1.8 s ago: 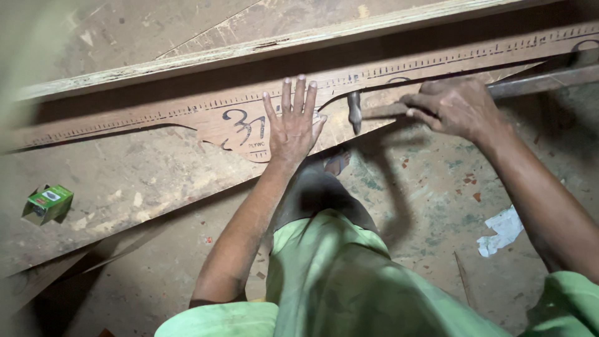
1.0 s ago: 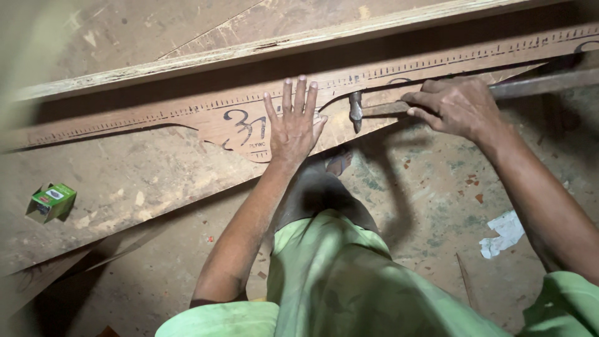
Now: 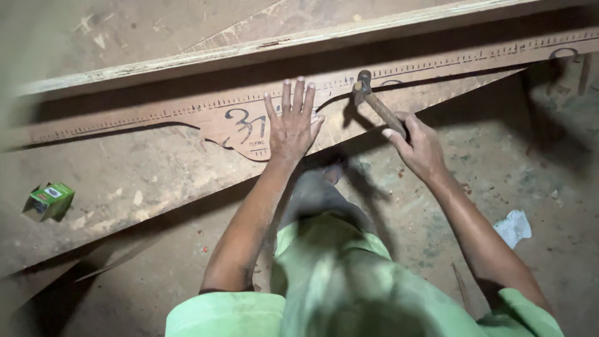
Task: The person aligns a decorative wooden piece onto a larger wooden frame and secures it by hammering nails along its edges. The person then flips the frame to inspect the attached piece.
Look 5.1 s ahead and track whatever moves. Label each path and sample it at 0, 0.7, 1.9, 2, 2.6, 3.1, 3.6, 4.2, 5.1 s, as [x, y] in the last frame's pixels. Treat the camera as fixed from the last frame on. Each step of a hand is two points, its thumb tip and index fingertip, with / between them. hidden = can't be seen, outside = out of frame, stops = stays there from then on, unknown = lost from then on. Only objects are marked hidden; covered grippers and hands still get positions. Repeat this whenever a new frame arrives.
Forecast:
hammer with wooden handle: [397, 124] [372, 132] [377, 129] [388, 126] [433, 157] [374, 130] [388, 124] [411, 140] [356, 133]
left hand: [323, 119]/[311, 84] [324, 119]/[310, 82] [325, 117]/[310, 80] [324, 116]/[309, 80] [325, 115]/[309, 79] [325, 113]/[310, 78] [325, 110]/[309, 76] [325, 114]/[310, 78] [284, 108]/[267, 83]
right hand: [387, 134]/[396, 119] [383, 160]/[386, 134] [387, 156]/[388, 129] [400, 162]/[403, 138] [399, 158]/[404, 140] [388, 157]/[390, 129] [393, 153]/[398, 128] [399, 159]/[400, 138] [363, 145]/[361, 123]

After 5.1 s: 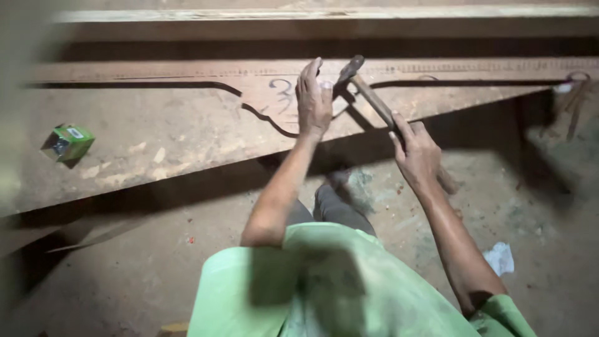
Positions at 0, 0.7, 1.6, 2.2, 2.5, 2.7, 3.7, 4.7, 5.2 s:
hammer with wooden handle: [391, 119] [362, 103] [362, 103] [362, 103] [362, 103] [368, 104] [262, 114] [276, 139] [278, 124]
left hand: [326, 88]/[315, 61] [294, 75]/[267, 49] [58, 144]/[56, 143] [202, 83]/[204, 78] [227, 76]/[228, 75] [226, 76]/[227, 75] [229, 79]/[230, 75] [229, 91]/[228, 64] [228, 97]/[229, 63]
right hand: [394, 134]/[397, 111] [321, 111]/[327, 88] [317, 118]/[319, 98] [313, 114]/[314, 94] [338, 109]/[346, 91] [370, 111]/[387, 91] [293, 140]/[283, 114] [302, 164]/[299, 142] [295, 140]/[280, 124]

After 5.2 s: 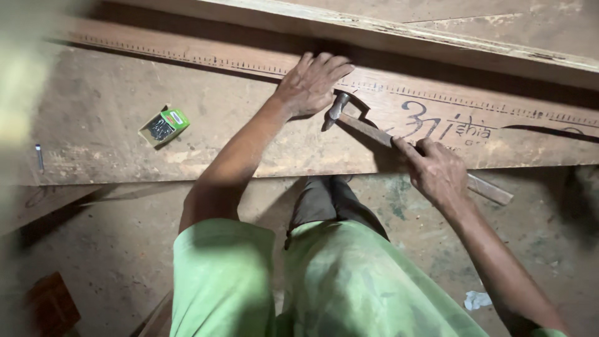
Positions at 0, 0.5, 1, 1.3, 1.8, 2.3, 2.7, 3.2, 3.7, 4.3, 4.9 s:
hammer with wooden handle: [407, 150] [402, 154] [407, 150] [411, 143] [405, 150] [406, 154] [399, 162] [408, 138] [417, 141] [452, 156] [399, 141]
left hand: [332, 98]/[350, 64] [329, 83]/[349, 61] [327, 82]/[348, 60] [327, 83]/[347, 61] [328, 78]/[349, 60] [333, 95]/[347, 64] [341, 97]/[349, 63] [342, 94]/[355, 58] [338, 89]/[353, 58] [344, 94]/[353, 56] [347, 89]/[358, 52]
right hand: [407, 163]/[395, 144] [405, 160]/[393, 144] [416, 158]/[399, 143] [419, 160]/[402, 140] [416, 158]/[398, 143] [410, 165]/[397, 148] [410, 181]/[413, 160] [419, 171]/[422, 145] [425, 173]/[432, 150] [421, 169]/[427, 148] [415, 169]/[412, 143]

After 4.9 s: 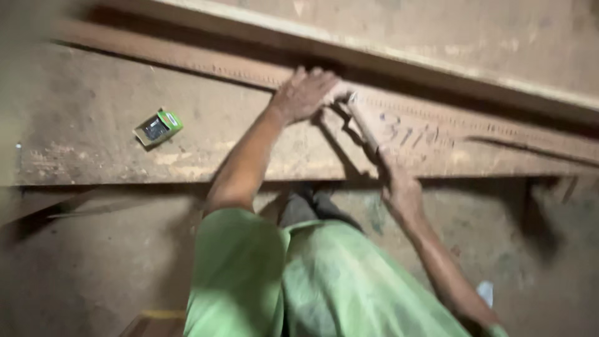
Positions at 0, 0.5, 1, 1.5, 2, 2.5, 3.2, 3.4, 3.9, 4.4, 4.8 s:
hammer with wooden handle: [376, 147] [390, 142] [395, 145] [409, 149] [410, 157] [431, 177] [439, 210] stops
small green box of nails: [157, 128] [157, 128] [157, 128] [157, 128] [193, 130] [255, 147] [265, 152] [256, 150] stops
left hand: [330, 104]/[340, 73] [326, 105]/[337, 75] [326, 106]/[335, 76] [304, 86]/[309, 63] [202, 136]/[196, 118] [248, 147]/[252, 136] [266, 137]/[260, 135] [317, 140]/[313, 138] [349, 152]/[359, 143] [407, 134]/[414, 129] [430, 137]/[430, 135]
right hand: [390, 175]/[388, 151] [396, 176]/[402, 153] [395, 174]/[397, 149] [407, 175]/[415, 148] [410, 187]/[420, 160] [421, 199]/[441, 180] [428, 223]/[450, 207] stops

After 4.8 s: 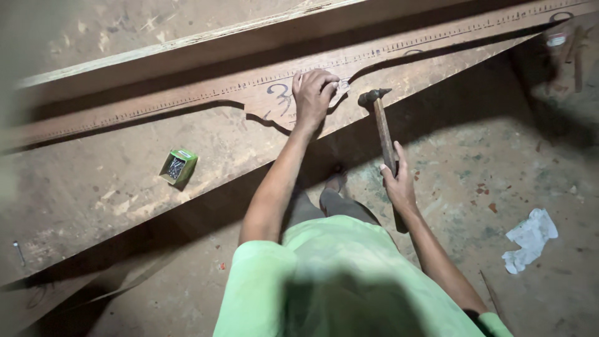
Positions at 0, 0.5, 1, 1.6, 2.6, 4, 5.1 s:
hammer with wooden handle: [387, 150] [389, 130] [384, 129] [386, 137] [374, 135] [394, 132] [374, 147]
left hand: [335, 85]/[335, 83] [339, 86]/[338, 84] [338, 87]/[336, 82] [327, 97]/[326, 94] [326, 98]/[326, 90] [173, 165]/[174, 158] [243, 124]/[243, 116]
right hand: [382, 168]/[397, 142] [392, 151]/[403, 125] [385, 147]/[394, 120] [388, 156]/[397, 130] [380, 158]/[379, 131] [391, 150]/[402, 127] [371, 166]/[382, 140]

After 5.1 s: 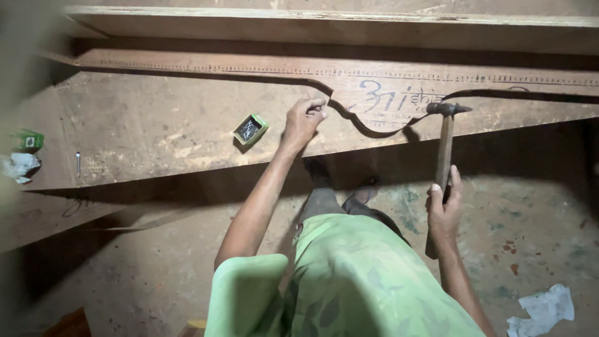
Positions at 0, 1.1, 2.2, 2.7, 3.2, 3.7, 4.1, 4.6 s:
hammer with wooden handle: [443, 170] [411, 153] [390, 137] [395, 142] [434, 180] [439, 188] [436, 184] [434, 182]
left hand: [322, 111]/[324, 103] [346, 98]/[347, 97] [345, 99]/[347, 93] [250, 120]/[252, 113] [245, 131]/[243, 127] [247, 133]/[244, 125] [256, 124]/[251, 129] [307, 132]/[310, 131]
right hand: [434, 188]/[453, 167] [409, 169]/[423, 145] [397, 159]/[398, 134] [397, 159]/[403, 135] [431, 197]/[444, 175] [435, 202]/[450, 182] [433, 196]/[446, 177] [428, 195]/[443, 174]

